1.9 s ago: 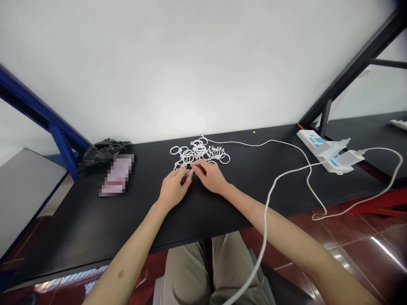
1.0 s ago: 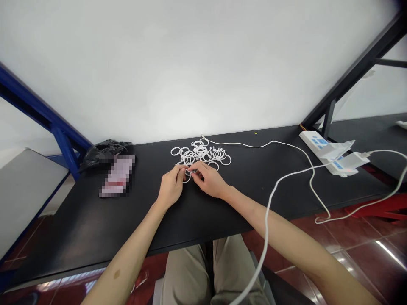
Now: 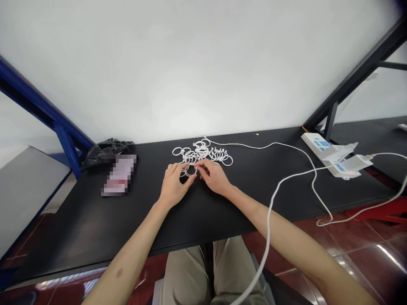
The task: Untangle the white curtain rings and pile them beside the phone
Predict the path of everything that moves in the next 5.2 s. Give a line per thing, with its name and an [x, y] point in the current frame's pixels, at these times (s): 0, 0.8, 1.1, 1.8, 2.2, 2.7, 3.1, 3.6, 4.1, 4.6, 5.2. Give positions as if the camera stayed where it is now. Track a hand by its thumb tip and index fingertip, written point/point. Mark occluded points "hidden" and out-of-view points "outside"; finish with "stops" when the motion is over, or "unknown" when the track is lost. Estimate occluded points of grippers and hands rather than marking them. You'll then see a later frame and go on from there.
white curtain ring: [191, 169] [160, 162] [159, 163] [157, 164] [157, 164] [157, 164] [157, 164] [157, 164] [157, 164] [153, 160] [153, 160]
white curtain ring: hidden hidden hidden [192, 175] [193, 170] [191, 172] [191, 172] [191, 171] [156, 162] [155, 163] [153, 164]
white curtain ring: hidden hidden hidden hidden hidden hidden hidden hidden hidden [211, 168] [191, 173]
left hand: [193, 174]/[190, 165] [164, 164]/[157, 154] [176, 168]/[173, 169] [187, 174]/[187, 175] [193, 176]/[194, 180] [193, 179]/[195, 181] [194, 180]/[194, 179] [192, 177]/[191, 177] [160, 169]/[161, 165] [167, 166]/[168, 162] [194, 179]/[192, 168]
right hand: [198, 168]/[194, 168] [205, 162]/[203, 160] [205, 163]/[203, 164] [194, 173]/[194, 171] [197, 170]/[194, 168] [198, 172]/[191, 168] [198, 170]/[191, 171] [198, 169]/[192, 167] [210, 163]/[207, 162] [208, 170]/[205, 168] [198, 173]/[193, 167]

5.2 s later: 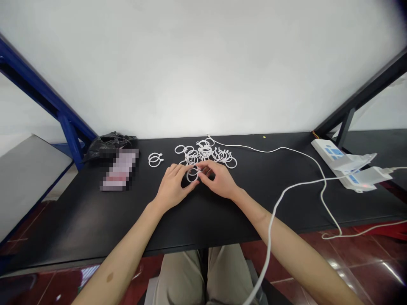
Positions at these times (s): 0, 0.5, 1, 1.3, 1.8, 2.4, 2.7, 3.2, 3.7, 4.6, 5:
white curtain ring: [193, 174] [191, 174] [165, 159] [155, 167] [155, 167] [151, 169] stops
left hand: [196, 180]/[194, 168] [196, 180]/[193, 170] [170, 163]/[165, 152] [158, 167]/[153, 156] [158, 166]/[153, 157] [193, 177]/[192, 175] [192, 176]/[191, 176] [191, 173]/[191, 174] [189, 172]/[190, 176] [191, 173]/[195, 171] [183, 168]/[186, 172]
right hand: [200, 174]/[195, 167] [199, 173]/[196, 172] [198, 174]/[194, 166] [196, 177]/[196, 177] [198, 171]/[201, 174] [202, 163]/[204, 170] [200, 165]/[203, 171] [199, 168]/[201, 173] [209, 157]/[210, 163] [201, 166]/[202, 173] [201, 166]/[201, 173]

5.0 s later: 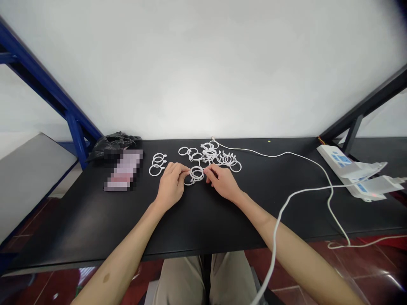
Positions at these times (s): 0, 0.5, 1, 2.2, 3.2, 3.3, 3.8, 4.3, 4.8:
white curtain ring: [193, 172] [180, 168] hidden hidden [159, 167] stops
white curtain ring: hidden hidden hidden hidden [197, 173] [195, 173] [198, 169] [192, 164] [184, 166]
white curtain ring: hidden hidden hidden hidden [203, 177] [202, 178] [209, 167] [214, 160] [206, 163]
left hand: [187, 170]/[190, 174] [175, 165]/[180, 162] [161, 167]/[166, 157] [182, 165]/[180, 156] [193, 175]/[195, 170] [191, 174]/[194, 171] [191, 173]/[192, 171] [183, 168]/[185, 166] [174, 168]/[177, 167]
right hand: [205, 169]/[205, 176] [204, 170]/[205, 178] [203, 172]/[204, 179] [200, 182]/[199, 178] [205, 174]/[201, 167] [204, 175]/[201, 170] [209, 165]/[213, 166] [217, 157]/[219, 160] [209, 164]/[212, 167]

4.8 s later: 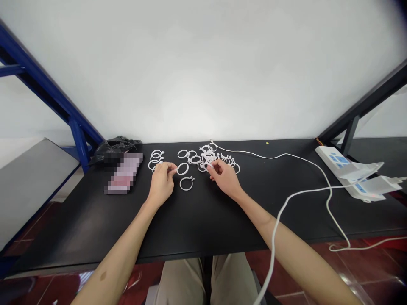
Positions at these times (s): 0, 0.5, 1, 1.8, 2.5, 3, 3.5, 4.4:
white curtain ring: [182, 169] [197, 175] [202, 182] [170, 159] stops
white curtain ring: [204, 165] [203, 183] [203, 183] [202, 186] [202, 180] [200, 179] [168, 164] [167, 166]
white curtain ring: [186, 184] [186, 184] [186, 184] [186, 184] [186, 184] [186, 184] [189, 183] [201, 179]
left hand: [173, 170]/[176, 170] [188, 176]/[191, 176] [192, 179]/[195, 183] [163, 161]/[163, 162] [194, 179]/[195, 178] [191, 177]/[193, 180] [162, 167]/[160, 166] [193, 181]/[195, 180]
right hand: [207, 167]/[210, 170] [197, 185]/[197, 163] [198, 187]/[199, 180] [196, 195]/[196, 177] [198, 186]/[196, 173] [197, 186]/[195, 173] [192, 189]/[191, 186] [196, 187]/[194, 174]

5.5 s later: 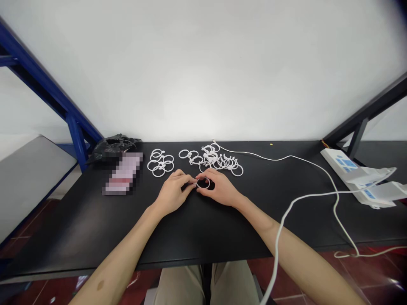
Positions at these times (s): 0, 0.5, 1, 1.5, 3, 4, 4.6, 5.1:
white curtain ring: [203, 182] [180, 161] hidden hidden hidden hidden hidden hidden
white curtain ring: hidden hidden hidden hidden [198, 166] [190, 172] [189, 172] [183, 166]
white curtain ring: hidden hidden hidden hidden [185, 161] [185, 161] [192, 166] [194, 163]
left hand: [194, 184]/[197, 183] [172, 164]/[174, 162] [157, 155]/[159, 155] [170, 160]/[173, 156] [164, 161]/[160, 152] [194, 175]/[193, 161] [191, 176]/[192, 164] [185, 171]/[183, 159]
right hand: [198, 189]/[196, 180] [197, 184]/[197, 169] [201, 177]/[198, 170] [187, 157]/[185, 157] [196, 171]/[194, 168] [195, 169]/[198, 166] [197, 178]/[193, 162] [202, 165]/[200, 160]

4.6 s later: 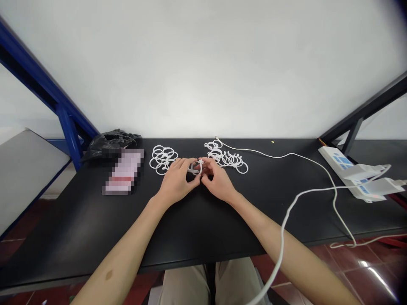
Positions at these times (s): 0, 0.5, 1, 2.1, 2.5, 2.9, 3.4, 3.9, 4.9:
white curtain ring: [195, 169] [188, 163] [197, 172] [159, 156] hidden hidden hidden hidden hidden
white curtain ring: [202, 164] [204, 161] [201, 177] [197, 181] [198, 180] [200, 162] [197, 167] [197, 175] [196, 169]
left hand: [197, 174]/[198, 162] [190, 169]/[188, 157] [199, 179]/[201, 166] [164, 155]/[156, 146] [167, 154]/[164, 147] [197, 170]/[194, 157] [198, 172]/[195, 159] [202, 178]/[204, 169] [200, 174]/[196, 164]
right hand: [203, 175]/[198, 160] [208, 163]/[206, 158] [202, 167]/[201, 168] [196, 177]/[196, 177] [192, 187]/[194, 183] [203, 170]/[201, 170] [203, 172]/[201, 160] [201, 172]/[197, 175] [202, 169]/[201, 164]

